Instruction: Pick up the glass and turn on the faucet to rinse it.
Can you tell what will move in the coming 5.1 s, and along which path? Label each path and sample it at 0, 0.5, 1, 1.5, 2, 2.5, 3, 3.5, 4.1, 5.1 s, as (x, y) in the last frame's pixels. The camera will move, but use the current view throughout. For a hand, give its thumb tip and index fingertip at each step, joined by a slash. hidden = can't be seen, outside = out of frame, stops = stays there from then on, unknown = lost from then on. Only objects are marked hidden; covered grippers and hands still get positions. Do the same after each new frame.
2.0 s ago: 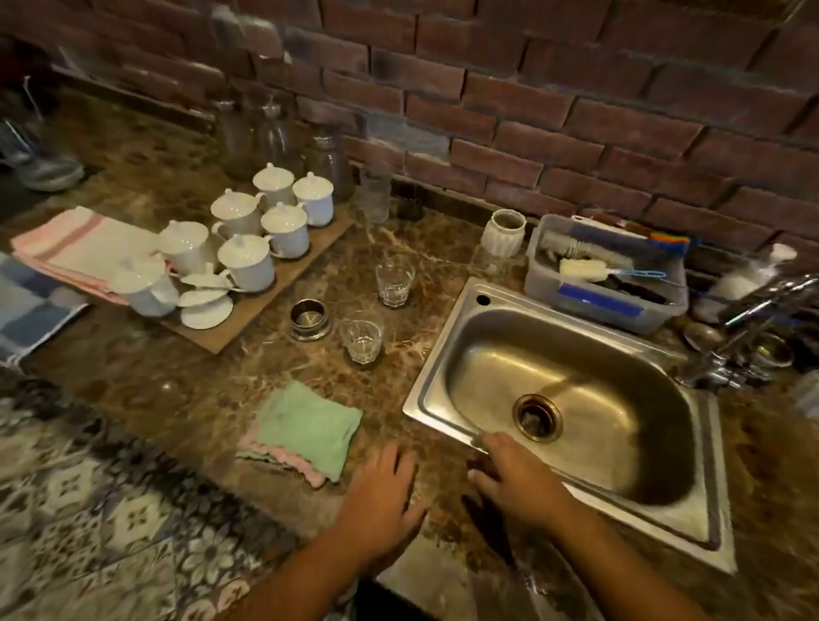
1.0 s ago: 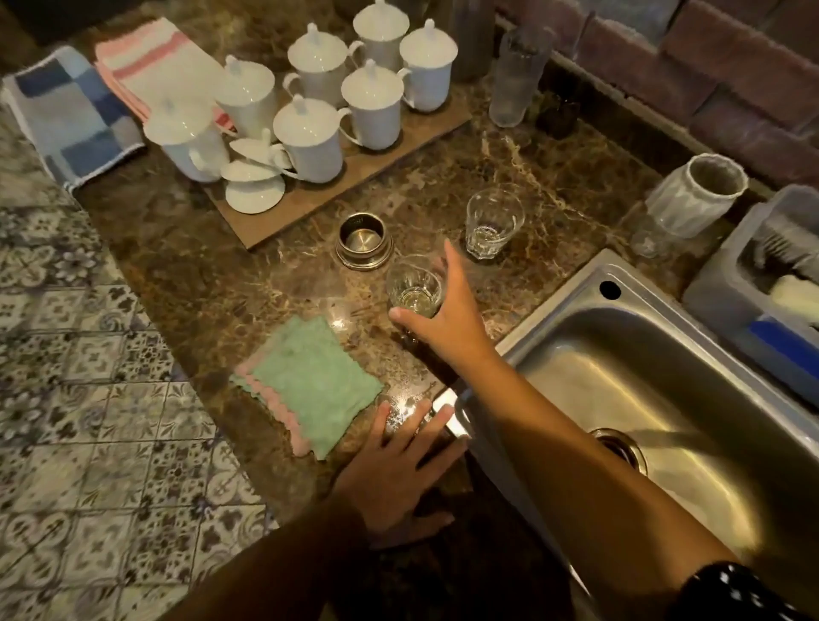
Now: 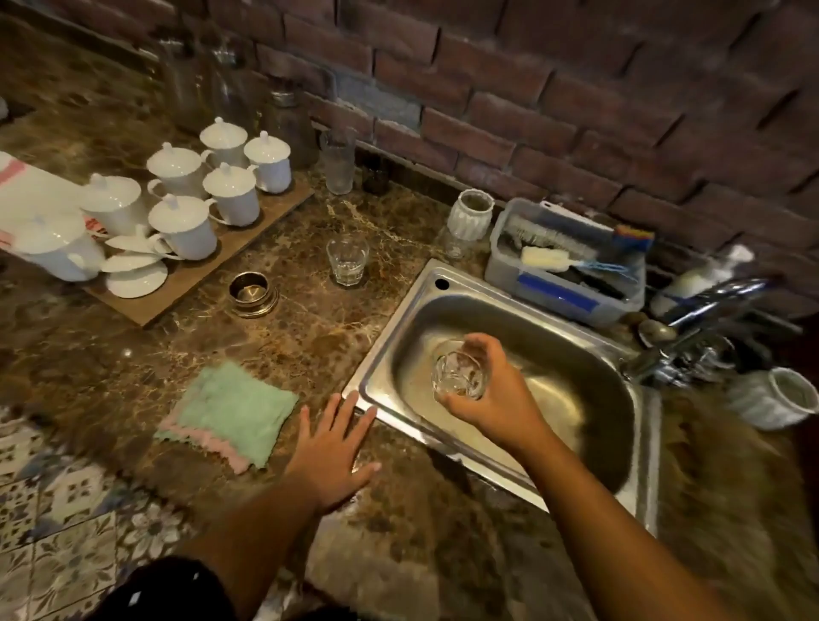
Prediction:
small clear faceted glass: (458, 373) (561, 425) (591, 417) (589, 373) (589, 365) (589, 369) (583, 372) (582, 368) (583, 366) (585, 351)
left hand: (386, 457)/(374, 403) (505, 389)/(501, 384) (615, 393)/(610, 411) (605, 347)/(599, 367) (613, 331)/(600, 363) (610, 335)/(600, 369) (592, 341)/(596, 367) (602, 346)/(591, 362) (586, 339)/(585, 353) (587, 327)/(595, 346)
right hand: (436, 400)/(462, 338) (551, 462)/(577, 386) (592, 442)/(607, 371) (702, 376)/(708, 370) (713, 343)/(674, 351) (714, 348)/(674, 360) (702, 350)/(681, 355) (594, 377)/(603, 339) (590, 378)/(574, 366) (584, 354)/(573, 364)

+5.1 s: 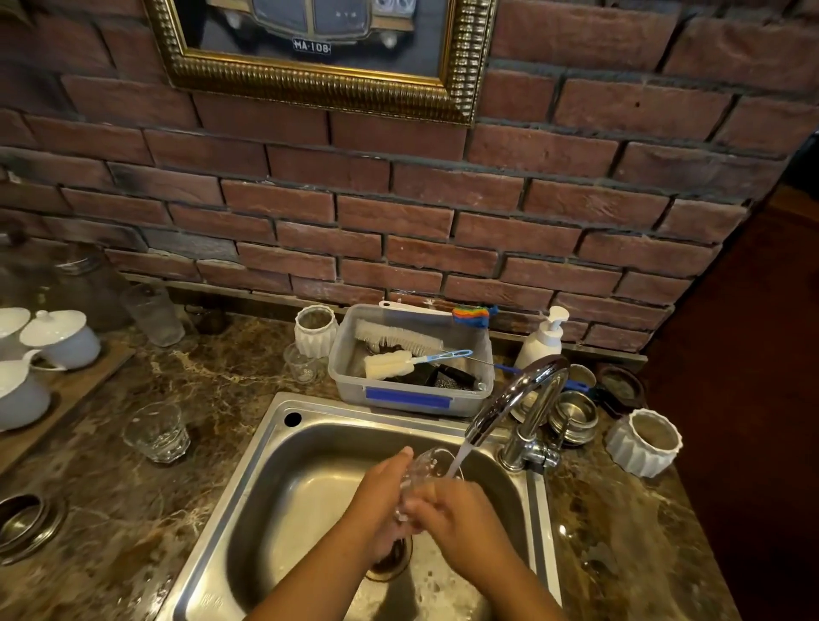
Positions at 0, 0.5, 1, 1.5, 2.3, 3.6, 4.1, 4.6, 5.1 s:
small clear faceted glass: (427, 476) (428, 489) (427, 483) (436, 495) (444, 505) (434, 486) (442, 484) (446, 497) (435, 476)
left hand: (415, 453)/(432, 470) (427, 461)/(431, 461) (421, 469)/(436, 485) (426, 453)/(437, 467) (437, 467)/(444, 471) (420, 452)/(430, 465) (436, 464)/(449, 483) (436, 454)/(446, 461) (419, 453)/(436, 473)
right hand: (407, 498)/(403, 510) (434, 468)/(408, 471) (401, 505)/(390, 508) (442, 462)/(423, 475) (450, 466)/(428, 477) (434, 471)/(417, 477) (427, 483)/(427, 512) (447, 466)/(433, 471) (407, 479)/(399, 490)

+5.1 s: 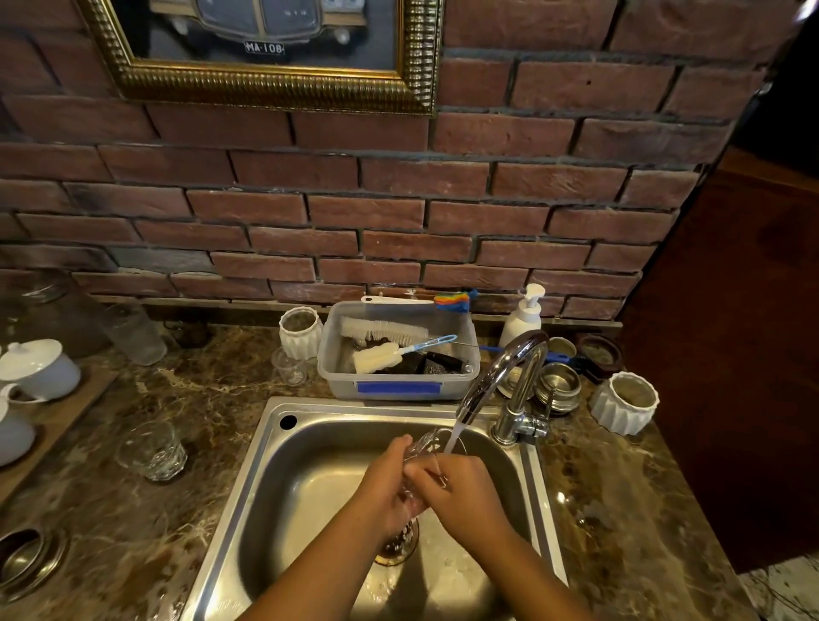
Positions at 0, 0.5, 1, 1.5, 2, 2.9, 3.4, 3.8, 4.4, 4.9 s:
small clear faceted glass: (433, 458) (440, 467) (429, 453) (439, 466) (435, 472) (438, 466) (431, 465) (441, 485) (425, 453) (434, 474)
left hand: (414, 438)/(433, 455) (428, 429)/(439, 438) (412, 437)/(427, 449) (427, 435)/(438, 445) (421, 430)/(429, 436) (417, 425)/(430, 434) (423, 446)/(444, 461) (436, 445)/(438, 445) (400, 433)/(419, 441) (425, 433)/(434, 442)
right hand: (405, 464)/(400, 476) (435, 437)/(428, 452) (405, 456)/(399, 475) (440, 436)/(427, 455) (434, 443)/(419, 450) (437, 443)/(421, 450) (407, 481)/(406, 491) (442, 451)/(419, 456) (405, 446)/(403, 473) (439, 438)/(420, 451)

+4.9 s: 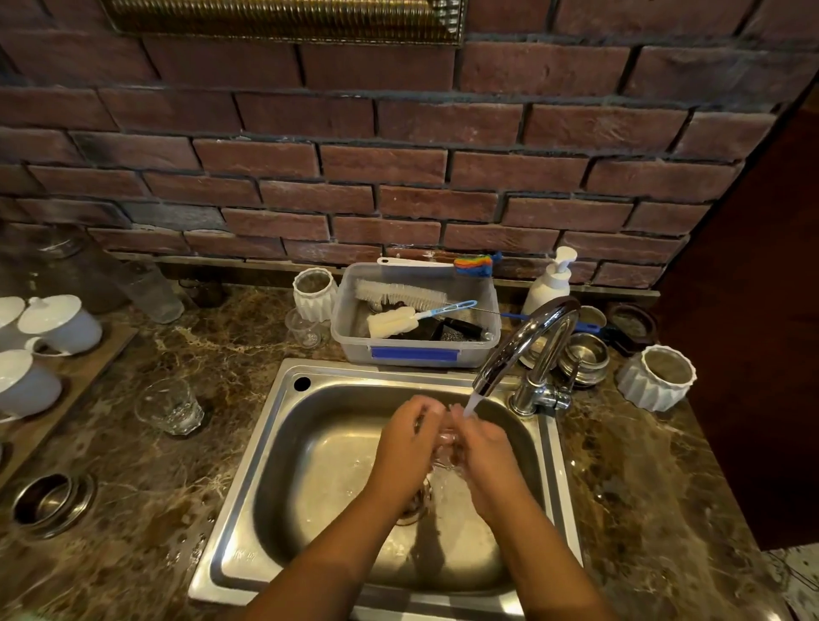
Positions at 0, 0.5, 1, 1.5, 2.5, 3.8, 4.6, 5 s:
small clear faceted glass: (447, 444) (448, 443) (446, 433) (447, 452) (456, 454) (435, 427) (441, 429) (456, 435)
left hand: (439, 403)/(448, 412) (436, 395)/(445, 403) (430, 418)/(445, 429) (437, 404)/(440, 412) (452, 411)/(454, 410) (419, 412)/(438, 426) (425, 410)/(442, 425) (434, 392)/(442, 404)
right hand: (453, 408)/(433, 420) (446, 410)/(430, 419) (423, 429)/(417, 452) (455, 419)/(426, 427) (457, 424)/(431, 430) (414, 455)/(407, 456) (425, 450)/(416, 458) (449, 421)/(433, 424)

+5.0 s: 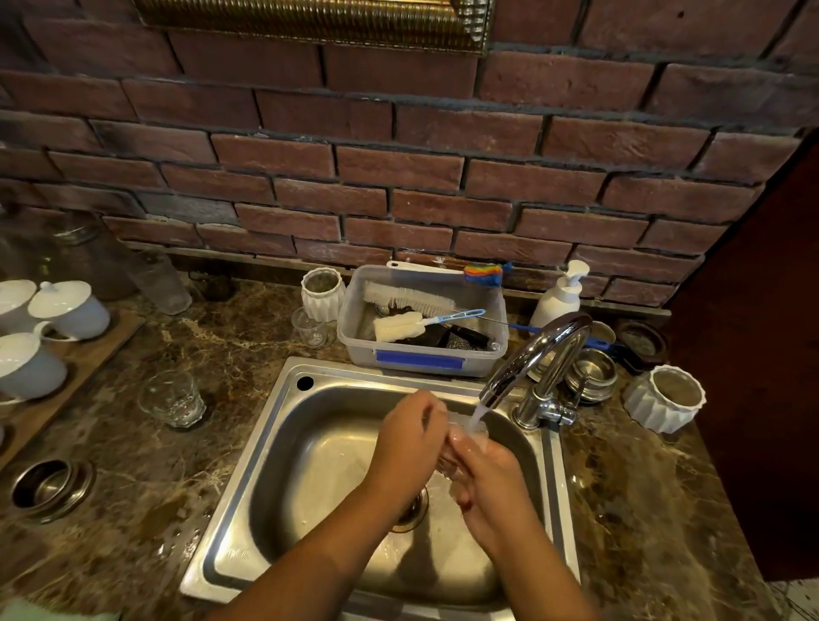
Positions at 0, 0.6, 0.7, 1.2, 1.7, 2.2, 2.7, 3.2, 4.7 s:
small clear faceted glass: (459, 446) (440, 441) (441, 440) (466, 457) (450, 441) (457, 449) (443, 434) (451, 444) (458, 446)
left hand: (439, 401)/(446, 413) (439, 435)/(453, 447) (428, 428)/(445, 438) (454, 411)/(463, 421) (429, 423)/(448, 434) (443, 409)/(455, 423) (419, 408)/(434, 418) (437, 416)/(450, 430) (436, 401)/(447, 413)
right hand: (453, 431)/(437, 433) (418, 471)/(414, 464) (417, 465)/(414, 461) (464, 422)/(447, 429) (429, 444)/(423, 464) (453, 420)/(441, 438) (426, 437)/(420, 459) (444, 430)/(436, 453) (457, 422)/(437, 429)

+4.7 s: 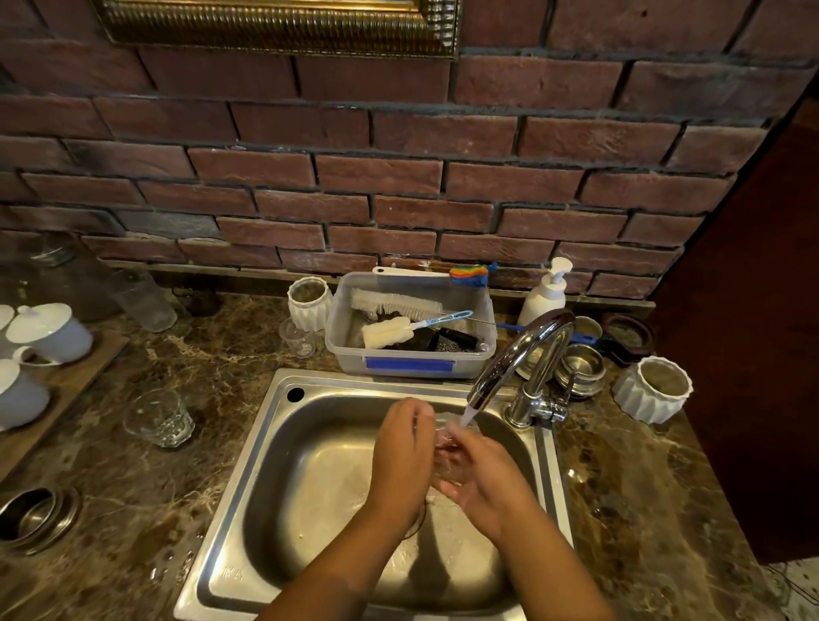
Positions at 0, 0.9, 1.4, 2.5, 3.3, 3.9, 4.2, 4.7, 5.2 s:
small clear faceted glass: (449, 449) (448, 435) (449, 445) (448, 514) (448, 536) (461, 484) (445, 463) stops
left hand: (425, 406)/(437, 417) (418, 404)/(437, 416) (430, 421)/(446, 427) (471, 473)/(473, 484) (461, 488)/(440, 502) (443, 461)/(456, 453) (418, 439)/(440, 430) (422, 431)/(440, 418) (418, 421)/(440, 410)
right hand: (447, 426)/(428, 434) (443, 427)/(433, 451) (437, 425)/(431, 454) (438, 444)/(439, 490) (448, 491)/(416, 532) (443, 519)/(463, 467) (423, 503)/(445, 443) (431, 501)/(449, 438) (429, 498)/(448, 436)

